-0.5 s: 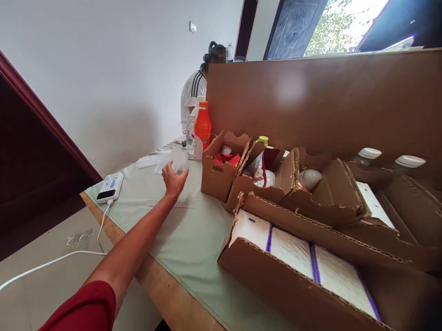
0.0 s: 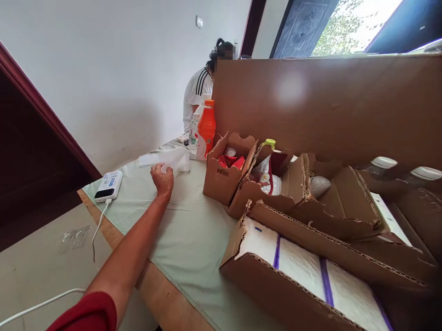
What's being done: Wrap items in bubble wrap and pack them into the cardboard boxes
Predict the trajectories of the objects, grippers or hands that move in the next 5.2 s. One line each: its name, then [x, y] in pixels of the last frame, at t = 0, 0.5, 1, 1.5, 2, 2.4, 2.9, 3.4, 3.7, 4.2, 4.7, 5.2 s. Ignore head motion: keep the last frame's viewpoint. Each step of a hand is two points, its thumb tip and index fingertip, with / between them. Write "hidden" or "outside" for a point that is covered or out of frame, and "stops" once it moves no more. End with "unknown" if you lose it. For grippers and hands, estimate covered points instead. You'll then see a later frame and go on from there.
cardboard box with white and purple packs: [314, 276] [314, 276] [314, 276] [314, 276] [280, 258] [274, 243] [282, 254] stops
wide bubble wrap sheet: [173, 164] [211, 327] outside outside outside outside outside outside outside outside outside outside
left hand: [169, 164]/[166, 161] [192, 315]/[197, 317] outside [226, 288]/[222, 248] [232, 253]/[225, 228] [227, 247]/[218, 214] outside outside/[308, 330] outside outside outside outside

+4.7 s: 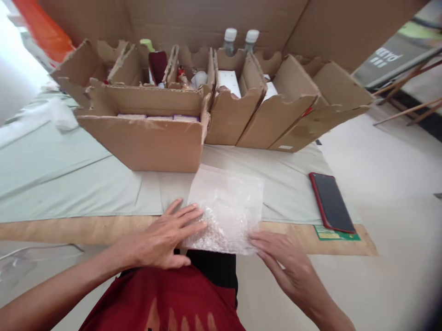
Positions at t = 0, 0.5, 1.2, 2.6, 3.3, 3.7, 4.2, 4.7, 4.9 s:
wide bubble wrap sheet: [224, 211] [234, 198] [230, 196] [221, 191] [164, 131] [140, 99] [146, 104] [142, 107] [117, 96]
left hand: [187, 253]/[208, 226] [206, 194]/[203, 194] [198, 193]/[193, 204] [196, 194]/[201, 183] [87, 125]/[102, 113] [103, 100]/[95, 103] [103, 92]/[101, 99] [118, 79]/[113, 99] [4, 64]/outside
right hand: [263, 248]/[250, 242] [260, 214]/[263, 204] [260, 202]/[259, 211] [242, 188]/[243, 188] [249, 132]/[253, 118] [195, 104]/[197, 111] [190, 95]/[198, 97] [185, 84]/[182, 95] [222, 107]/[222, 103]

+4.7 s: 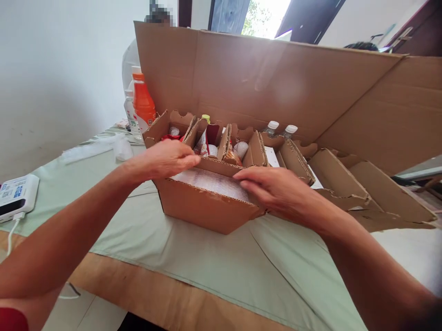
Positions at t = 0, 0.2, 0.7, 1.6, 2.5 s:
cardboard box with white and purple packs: [207, 197] [207, 197] [234, 212] [95, 193] [129, 138]
left hand: [197, 156]/[186, 168] [145, 153]/[140, 137] [193, 223]/[179, 185] [74, 224]/[28, 210] [137, 172]/[125, 155]
right hand: [254, 177]/[246, 180] [287, 207]/[282, 198] [263, 241]/[264, 237] [144, 186]/[145, 169] [143, 194]/[135, 182]

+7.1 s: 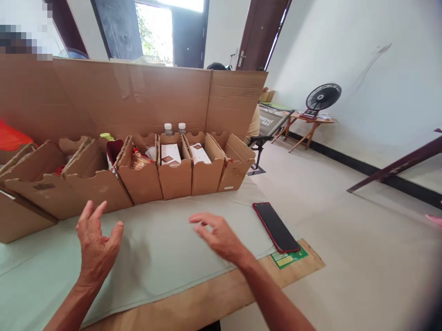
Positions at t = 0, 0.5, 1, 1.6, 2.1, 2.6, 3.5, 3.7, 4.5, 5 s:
cardboard box with red snack packets: [233, 162] [235, 162] [237, 166] [239, 181] [243, 179] [240, 181] [240, 181] [241, 179] [238, 161] [226, 157]
small bubble wrap strip: hidden hidden hidden hidden [245, 186] [239, 174] [156, 246] [141, 240] [141, 232] [138, 234]
left hand: [121, 220]/[106, 196] [139, 227]/[138, 217] [139, 226]/[139, 221] [139, 227]/[141, 221] [139, 229]/[140, 223] [140, 228]/[141, 224] [160, 240]/[167, 237] [141, 228]/[150, 228] [139, 223]/[150, 221] [137, 223]/[153, 217]
right hand: [196, 225]/[187, 223] [244, 168]/[236, 165] [247, 171]/[240, 172] [245, 188]/[237, 189] [246, 192]/[243, 198] [245, 185]/[243, 186] [209, 227]/[207, 225] [237, 210]/[236, 208] [243, 182]/[240, 180] [184, 223]/[182, 218]

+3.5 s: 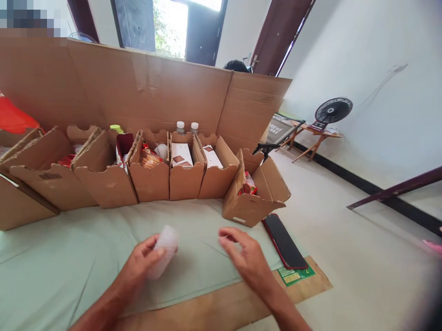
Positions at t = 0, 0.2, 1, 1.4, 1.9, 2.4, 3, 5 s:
cardboard box with red snack packets: [254, 191] [253, 188] [251, 168] [244, 165] stops
small bubble wrap strip: [162, 252] [147, 244] [146, 234] [143, 237] [154, 241] [157, 239] [156, 233] [142, 235]
left hand: [167, 247]/[173, 243] [148, 232]/[155, 231] [145, 226]/[155, 224] [143, 225]/[160, 220] [151, 235]/[160, 231] [142, 236]/[148, 234] [134, 233]/[136, 236] [159, 253]/[165, 239]
right hand: [219, 237]/[216, 234] [246, 220]/[244, 217] [252, 191]/[250, 188] [192, 230]/[190, 224] [166, 237]/[166, 236] [181, 234]/[186, 221] [184, 227]/[187, 218] [206, 171]/[206, 172]

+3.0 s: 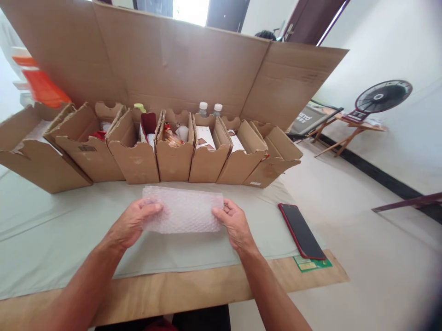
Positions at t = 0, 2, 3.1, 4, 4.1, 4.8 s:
long bubble wrap strip: hidden hidden [182, 227] [186, 249] [181, 251] [195, 247]
left hand: [165, 207]/[165, 210] [182, 228]/[187, 217] [160, 241]/[170, 215] [173, 245]/[175, 223] [174, 237]/[169, 215] unknown
right hand: [209, 207]/[210, 200] [229, 157]/[230, 158] [202, 227]/[196, 223] [193, 236]/[182, 243] [193, 240]/[176, 243] [210, 239]/[207, 236]

